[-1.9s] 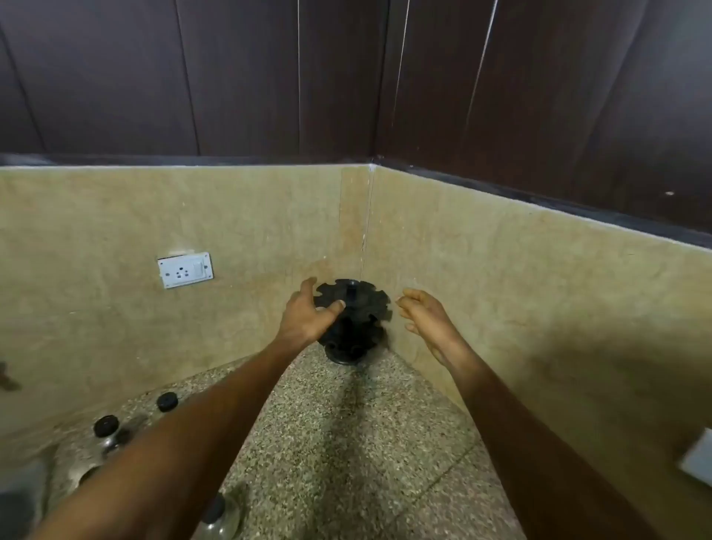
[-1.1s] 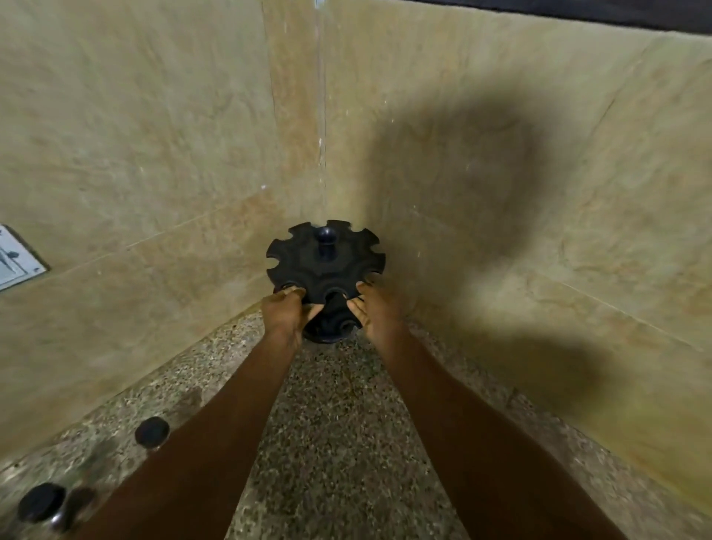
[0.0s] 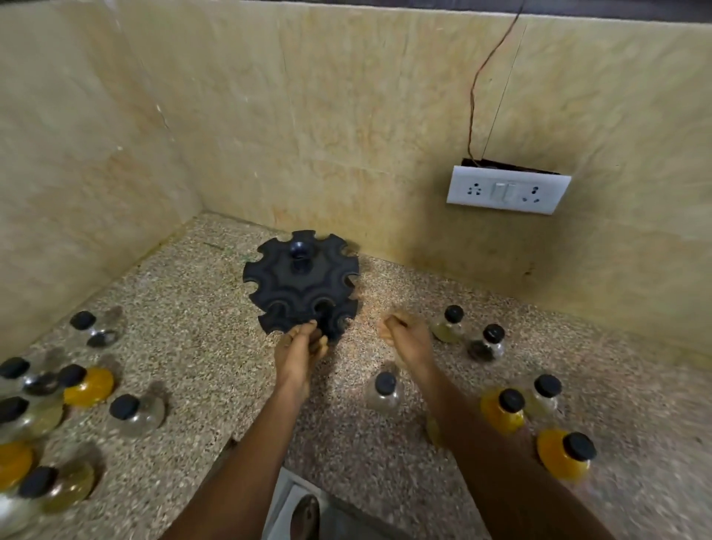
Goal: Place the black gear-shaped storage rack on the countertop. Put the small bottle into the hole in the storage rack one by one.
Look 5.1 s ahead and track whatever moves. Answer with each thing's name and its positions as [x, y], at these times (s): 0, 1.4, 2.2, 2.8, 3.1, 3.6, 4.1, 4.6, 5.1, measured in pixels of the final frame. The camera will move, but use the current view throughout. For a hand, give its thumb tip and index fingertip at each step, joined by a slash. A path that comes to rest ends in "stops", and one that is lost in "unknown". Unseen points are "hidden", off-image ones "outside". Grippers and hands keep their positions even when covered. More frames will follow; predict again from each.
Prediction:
clear bottle with black cap: [384, 391] [330, 358] [324, 360] [324, 351] [321, 350] [321, 347] hidden hidden hidden
pale yellow bottle with black cap: [397, 341] [397, 341] [397, 341] [397, 341] [397, 341] [397, 341] [397, 341] [409, 345] [379, 330]
left hand: [316, 326]/[317, 327] [303, 331]/[293, 323] [303, 333]/[297, 321] [316, 343]/[318, 319] [316, 346]/[317, 319] [314, 339]/[318, 314] [351, 335]/[352, 307] [386, 342]/[387, 330] [347, 318]/[334, 319]
right hand: [384, 320]/[381, 329] [309, 354]/[324, 346] [297, 358]/[321, 344] [294, 356]/[319, 337] [297, 354]/[320, 335] [301, 351]/[321, 328] [372, 365]/[383, 363] [397, 356]/[431, 345] [364, 344]/[388, 321]

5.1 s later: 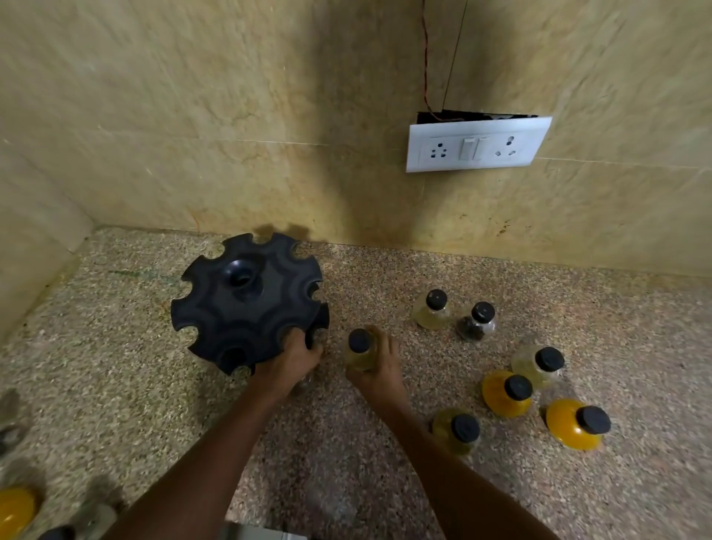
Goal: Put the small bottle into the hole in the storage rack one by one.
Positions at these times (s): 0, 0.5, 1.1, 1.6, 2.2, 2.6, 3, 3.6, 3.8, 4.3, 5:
black gear-shaped storage rack: [249, 303] [247, 304] [254, 301] [238, 302] [238, 302] [239, 306] [242, 306] [240, 304] [237, 304] [231, 304] [231, 304]
pale yellow bottle with black cap: [359, 349] [329, 354] [328, 358] [214, 394] stops
olive-yellow bottle with black cap: [456, 430] [456, 430] [456, 430] [456, 430] [421, 398] [372, 365] [329, 362] [308, 354] [301, 354] [243, 406] [243, 406]
left hand: [318, 339]/[302, 340] [329, 343]/[304, 327] [327, 351]/[309, 319] [400, 434]/[393, 380] [374, 395]/[375, 363] [318, 350]/[303, 365] [295, 372]/[281, 347] [311, 360]/[275, 331] [303, 355]/[273, 333] [383, 362]/[368, 322] [388, 388]/[367, 334]
right hand: [346, 367]/[366, 328] [318, 367]/[332, 329] [312, 372]/[335, 334] [421, 472]/[430, 487] [400, 409]/[435, 383] [354, 385]/[383, 349] [317, 387]/[339, 344] [295, 380]/[310, 335] [289, 371]/[300, 336] [391, 373]/[404, 348] [402, 307]/[431, 296]

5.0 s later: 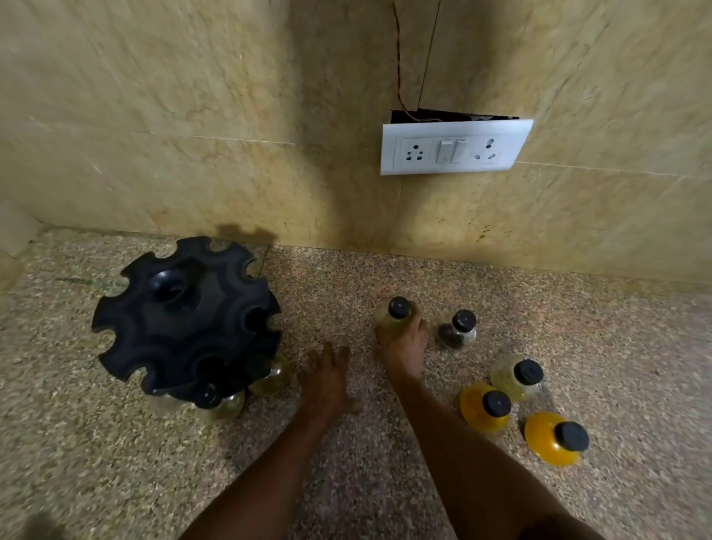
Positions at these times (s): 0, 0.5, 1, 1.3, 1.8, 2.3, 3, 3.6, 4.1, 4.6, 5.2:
black gear-shaped storage rack: [187, 320] [191, 316] [203, 335] [205, 345] [203, 341] [191, 342] [191, 342] [189, 341] [199, 346] [194, 352] [175, 361]
pale yellow bottle with black cap: [395, 316] [357, 358] [303, 388] [282, 393] [277, 384] [150, 465] stops
orange bottle with black cap: [485, 406] [485, 406] [485, 406] [485, 406] [485, 406] [485, 406] [488, 410] [373, 381] [301, 392] [287, 388] [251, 409]
left hand: [363, 405]/[342, 346] [291, 349]/[265, 319] [277, 406]/[261, 359] [289, 409]/[262, 368] [286, 389]/[254, 362] [368, 412]/[353, 368] [436, 469]/[412, 386] [294, 378]/[284, 358] [245, 417]/[237, 387] [287, 405]/[254, 370] [325, 396]/[310, 361]
right hand: [377, 318]/[409, 305] [338, 366]/[375, 337] [292, 402]/[313, 353] [266, 415]/[286, 363] [263, 402]/[275, 363] [382, 431]/[392, 404] [462, 411]/[518, 405] [350, 397]/[391, 367] [280, 428]/[305, 375] [263, 421]/[276, 372] [329, 409]/[342, 373]

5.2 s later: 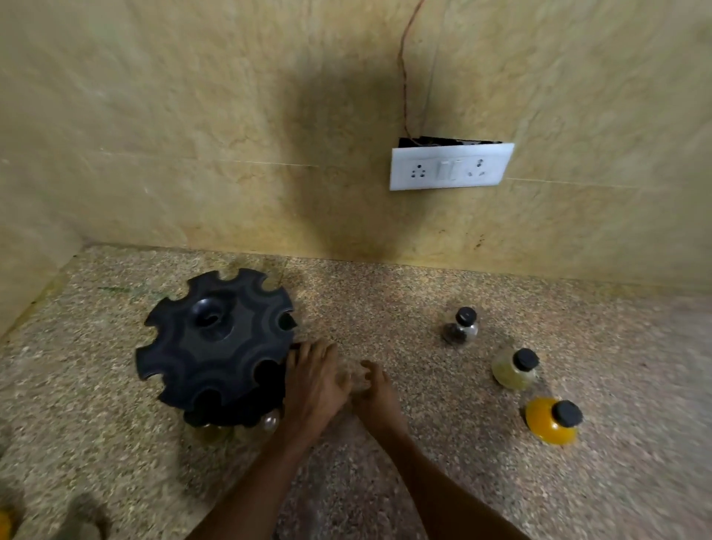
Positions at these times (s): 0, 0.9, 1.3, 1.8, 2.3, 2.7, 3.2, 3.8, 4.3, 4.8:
orange bottle with black cap: [268, 402] [210, 433] stops
clear bottle with dark contents: [461, 326] [453, 326] [405, 342] [326, 377] [299, 393] [295, 387] [224, 432] stops
orange bottle with black cap: [552, 419] [552, 419] [552, 419] [552, 419] [552, 419] [552, 419] [552, 419] [535, 417] [383, 381] [297, 389]
left hand: [348, 379]/[333, 350] [399, 405]/[387, 344] [365, 354]/[351, 339] [294, 396]/[278, 362] [296, 397]/[265, 371] [290, 398]/[262, 363] [444, 456]/[425, 401] [482, 458]/[456, 390] [322, 374]/[314, 347] [262, 414]/[245, 383]
right hand: [349, 396]/[360, 365] [440, 330]/[470, 317] [392, 353]/[422, 328] [318, 399]/[328, 357] [280, 421]/[283, 381] [276, 417]/[287, 370] [463, 441]/[471, 435] [515, 414]/[559, 410] [361, 396]/[398, 361] [284, 414]/[301, 364]

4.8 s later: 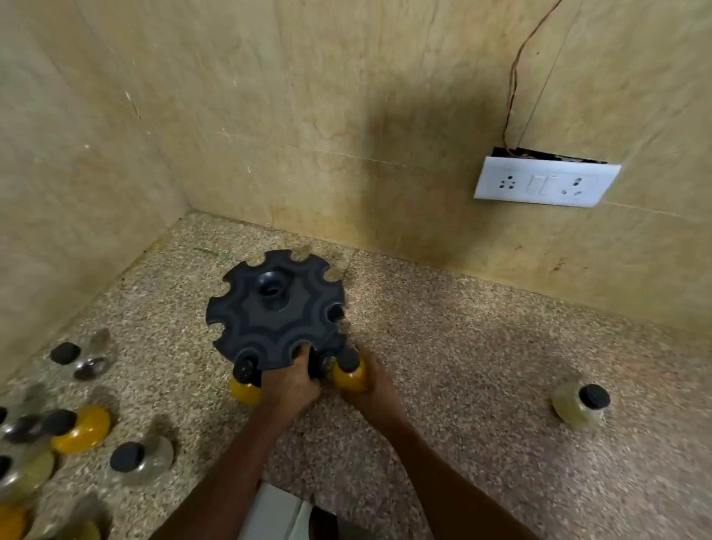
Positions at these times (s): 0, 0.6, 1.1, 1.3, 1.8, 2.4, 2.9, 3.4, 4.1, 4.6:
orange bottle with black cap: [349, 370] [332, 374] [316, 377] [310, 378] stops
pale yellow bottle with black cap: [580, 403] [580, 403] [580, 403] [580, 403] [581, 402] [464, 370] [350, 355] [335, 354] [327, 368] [327, 368]
left hand: [316, 384]/[304, 353] [329, 373]/[305, 350] [371, 384]/[357, 342] [435, 413]/[424, 374] [496, 449]/[474, 376] [388, 346]/[367, 315] [337, 353]/[322, 336] [339, 353]/[317, 332] [299, 377]/[279, 351] [195, 519]/[137, 515]
right hand: [336, 389]/[357, 347] [309, 386]/[327, 354] [367, 393]/[382, 356] [443, 411]/[448, 386] [551, 402]/[606, 407] [444, 378]/[479, 358] [340, 374]/[361, 338] [320, 367]/[334, 334] [332, 409]/[333, 399] [249, 498]/[245, 495]

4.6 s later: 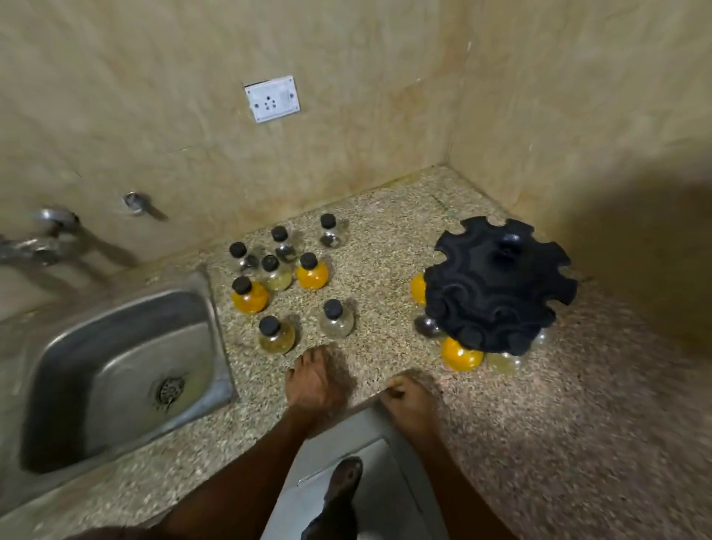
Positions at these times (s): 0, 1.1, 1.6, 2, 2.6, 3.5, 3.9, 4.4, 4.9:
black gear-shaped storage rack: [497, 285] [497, 285] [494, 278] [497, 275] [496, 273] [499, 274] [500, 272] [503, 267] [500, 276]
clear bottle with black cap: [336, 318] [382, 352] [477, 353] [498, 336] [494, 336] [500, 339] [503, 334] [503, 322] [497, 326]
left hand: [349, 380]/[320, 348] [349, 380]/[333, 334] [461, 313]/[470, 272] [493, 332]/[499, 277] [495, 337]/[497, 275] [495, 336]/[495, 277] [497, 333]/[495, 277] [501, 317]/[498, 272] [369, 298]/[360, 260]
right hand: [384, 400]/[384, 396] [358, 358]/[386, 334] [455, 353]/[496, 346] [471, 339]/[513, 327] [464, 334]/[505, 312] [466, 338]/[515, 320] [476, 341]/[514, 315] [472, 320]/[512, 302] [390, 357]/[397, 352]

